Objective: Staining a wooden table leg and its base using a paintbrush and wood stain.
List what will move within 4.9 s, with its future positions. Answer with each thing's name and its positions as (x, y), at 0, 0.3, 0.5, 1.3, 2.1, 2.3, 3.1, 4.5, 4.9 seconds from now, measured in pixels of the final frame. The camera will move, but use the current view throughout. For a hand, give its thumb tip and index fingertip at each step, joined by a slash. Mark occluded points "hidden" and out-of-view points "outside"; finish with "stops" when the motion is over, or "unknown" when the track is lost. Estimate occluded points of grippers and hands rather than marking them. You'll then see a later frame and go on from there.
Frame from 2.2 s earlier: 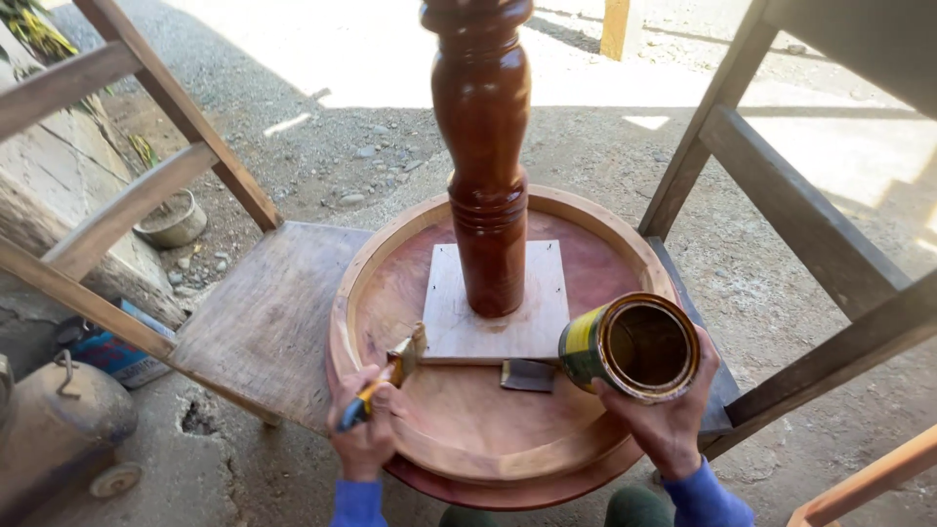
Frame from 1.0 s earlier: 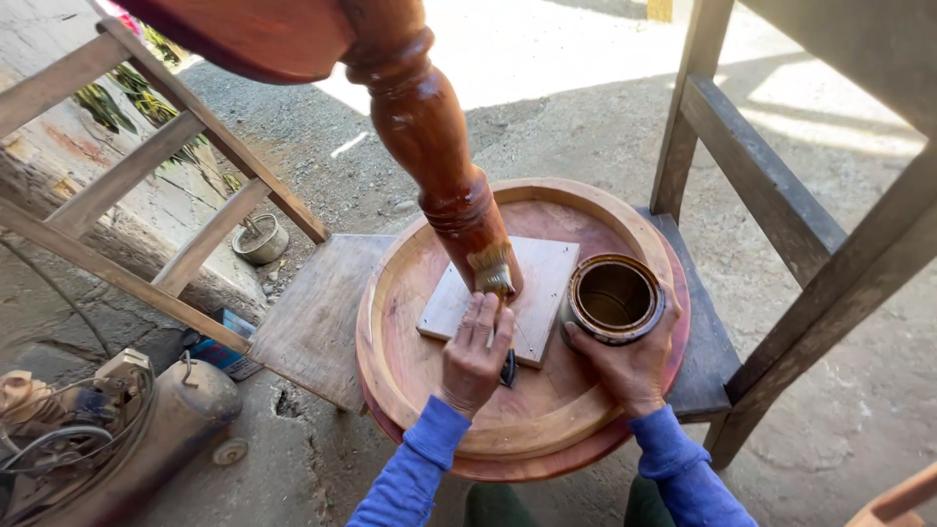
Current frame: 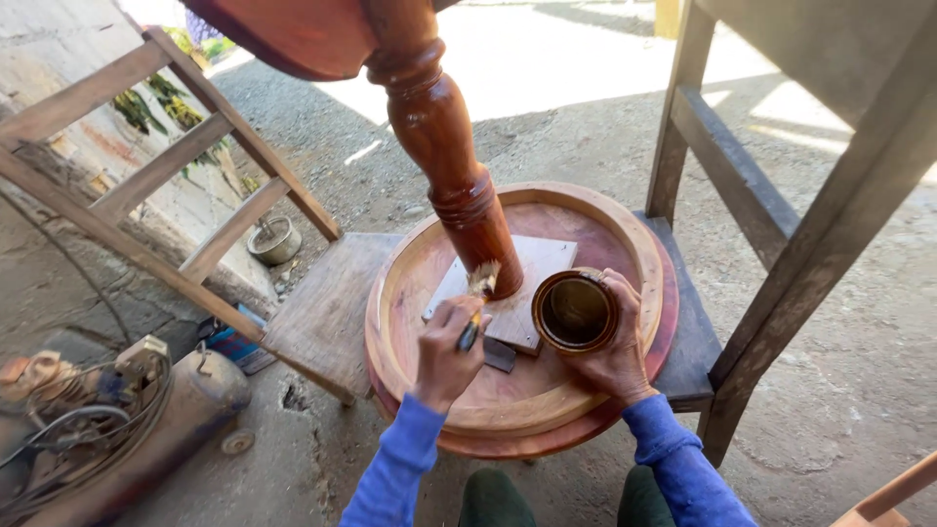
paintbrush with yellow and black handle: (477, 305) (540, 336) (561, 329) (532, 311) (498, 302) (501, 315) (411, 264) (429, 139) (436, 376)
open can of wood stain: (575, 312) (559, 307) (571, 316) (562, 308) (581, 291) (584, 293) (582, 296) (593, 290) (582, 297)
left hand: (487, 320)/(482, 305) (548, 344)/(545, 327) (569, 333)/(569, 318) (530, 296)/(531, 301) (506, 326)/(508, 308) (501, 317)/(501, 304) (426, 258)/(421, 253) (448, 162)/(439, 139) (449, 380)/(435, 371)
right hand: (553, 339)/(608, 278) (549, 347)/(599, 288) (549, 348)/(590, 288) (544, 337)/(588, 279) (553, 322)/(618, 266) (554, 324)/(620, 268) (555, 324)/(622, 270) (556, 323)/(629, 266) (548, 326)/(622, 271)

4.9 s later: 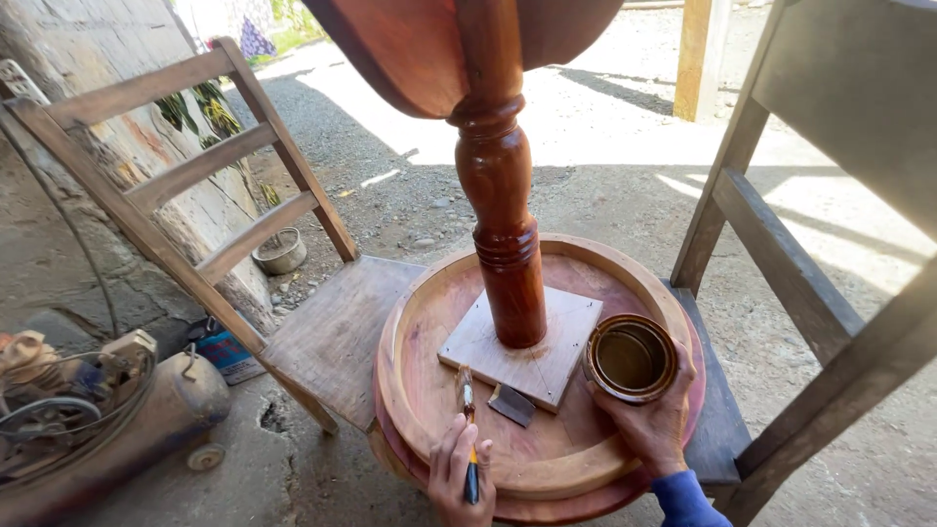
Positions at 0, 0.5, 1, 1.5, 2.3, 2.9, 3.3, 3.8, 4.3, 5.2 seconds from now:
paintbrush with yellow and black handle: (468, 427) (430, 393) (384, 344) (498, 245) (559, 240) (536, 132) (541, 135) (533, 158) (554, 180) (564, 227)
open can of wood stain: (630, 360) (591, 366) (617, 352) (620, 360) (626, 361) (633, 364) (625, 360) stops
left hand: (482, 434)/(468, 422) (426, 396)/(418, 384) (369, 336)/(372, 331) (505, 279)/(513, 254) (585, 248)/(582, 236) (527, 151)/(542, 126) (563, 154)/(564, 135) (544, 183)/(547, 159) (600, 202)/(592, 195) (608, 240)/(592, 233)
right hand: (590, 386)/(674, 338) (563, 397)/(633, 339) (582, 380)/(667, 336) (583, 387)/(662, 339) (591, 389)/(667, 337) (596, 392)/(671, 342) (591, 392)/(666, 339) (593, 392)/(669, 339) (585, 392)/(660, 339) (591, 390)/(668, 338)

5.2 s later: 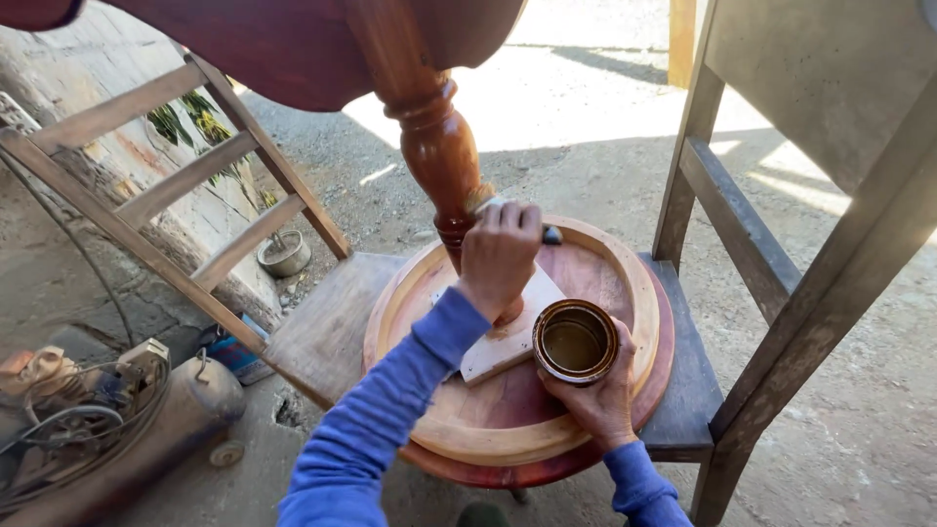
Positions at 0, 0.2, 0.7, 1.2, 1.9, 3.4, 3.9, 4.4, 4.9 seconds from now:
paintbrush with yellow and black handle: (505, 218) (509, 235) (535, 213) (481, 264) (490, 299) (384, 357) (388, 331) (409, 298) (453, 312)
open can of wood stain: (574, 343) (576, 344) (574, 344) (572, 345) (573, 344) (560, 347) (545, 376) hidden hidden
round wooden pedestal table: (471, 256) (471, 256) (471, 256) (471, 256) (471, 256) (491, 275) (498, 272) (479, 275) (479, 275)
left hand: (549, 227)/(532, 222) (526, 249)/(521, 236) (562, 224)/(556, 218) (488, 265)/(482, 251) (501, 312)/(493, 293) (372, 348)/(381, 346) (376, 317)/(385, 317) (384, 302)/(389, 300) (449, 310)/(455, 311)
right hand: (543, 372)/(613, 318) (542, 372)/(612, 318) (542, 375)/(611, 319) (541, 377)/(605, 320) (541, 374)/(612, 322) (538, 379)/(596, 319) (520, 406)/(579, 350) unknown

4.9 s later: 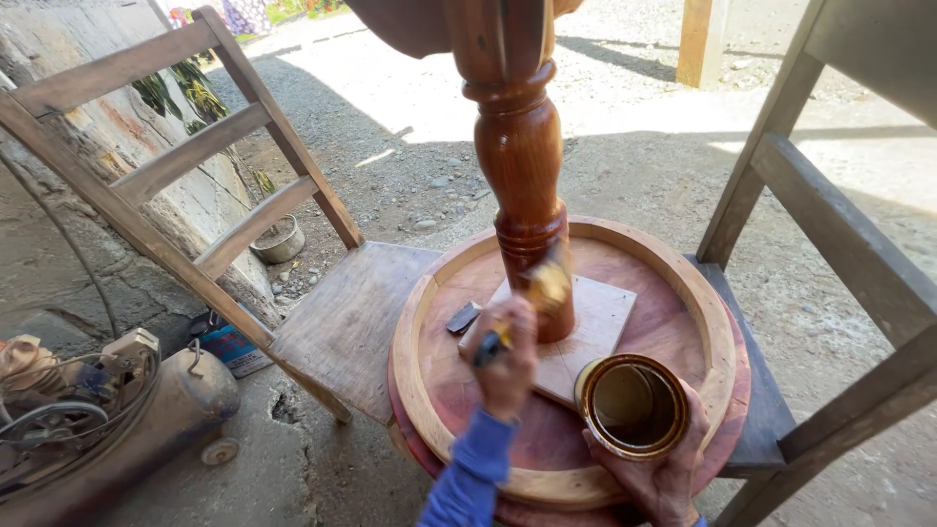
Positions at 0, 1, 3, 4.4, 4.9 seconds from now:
paintbrush with yellow and black handle: (520, 315) (488, 279) (381, 85) (479, 313) (512, 332)
open can of wood stain: hidden (640, 409) (616, 396) (625, 397) (614, 414)
left hand: (517, 313)/(520, 313) (485, 296)/(479, 283) (372, 79)/(366, 69) (474, 305)/(479, 306) (527, 336)/(519, 325)

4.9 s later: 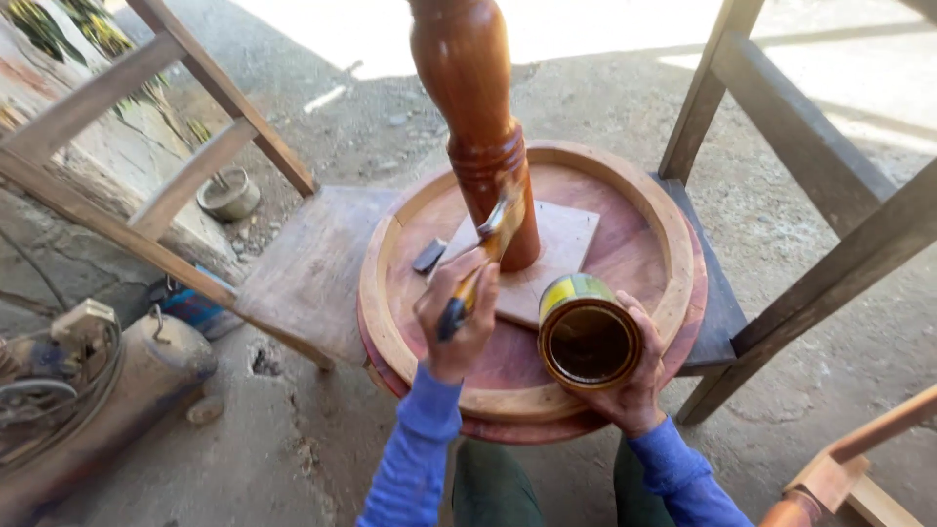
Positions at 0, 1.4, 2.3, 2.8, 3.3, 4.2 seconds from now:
paintbrush with yellow and black handle: (480, 263) (625, 335) (627, 290) (532, 324) (559, 238) (484, 226)
open can of wood stain: (587, 335) (609, 313) (619, 319) (609, 323) (622, 317) (624, 320)
left hand: (495, 267)/(487, 256) (619, 347)/(635, 334) (624, 269)/(619, 271) (521, 307)/(519, 311) (557, 274)/(565, 260) (490, 252)/(495, 234)
right hand: (558, 366)/(640, 310) (584, 344)/(656, 282) (584, 352)/(666, 284) (578, 357)/(658, 288) (585, 354)/(665, 284) (585, 353)/(665, 287)

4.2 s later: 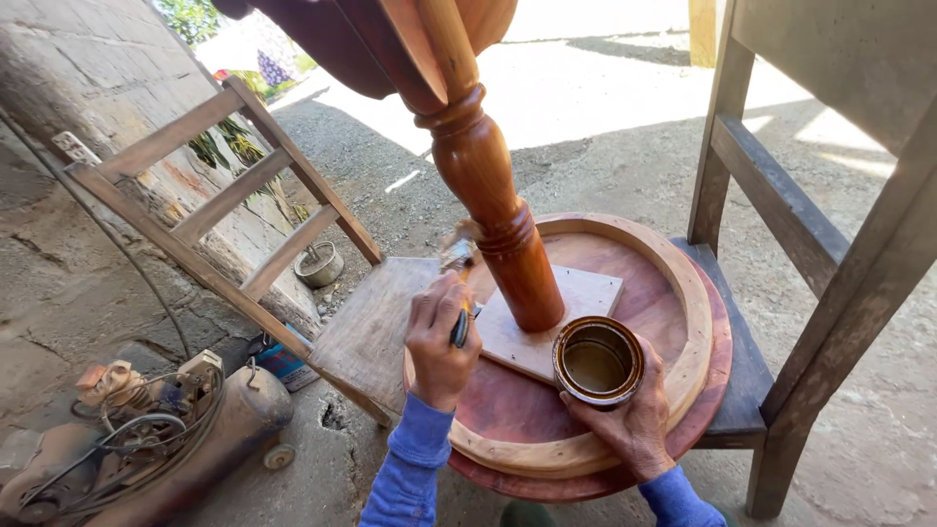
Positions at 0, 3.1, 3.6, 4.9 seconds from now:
paintbrush with yellow and black handle: (458, 281) (549, 6) (530, 43) (535, 38)
open can of wood stain: (597, 363) (620, 365) stops
left hand: (466, 302)/(465, 288) (588, 27)/(581, 21) (602, 46)/(589, 46) (575, 64)/(578, 46)
right hand: (564, 394)/(632, 333) (589, 400)/(647, 338) (578, 396)/(653, 332) (583, 394)/(658, 333)

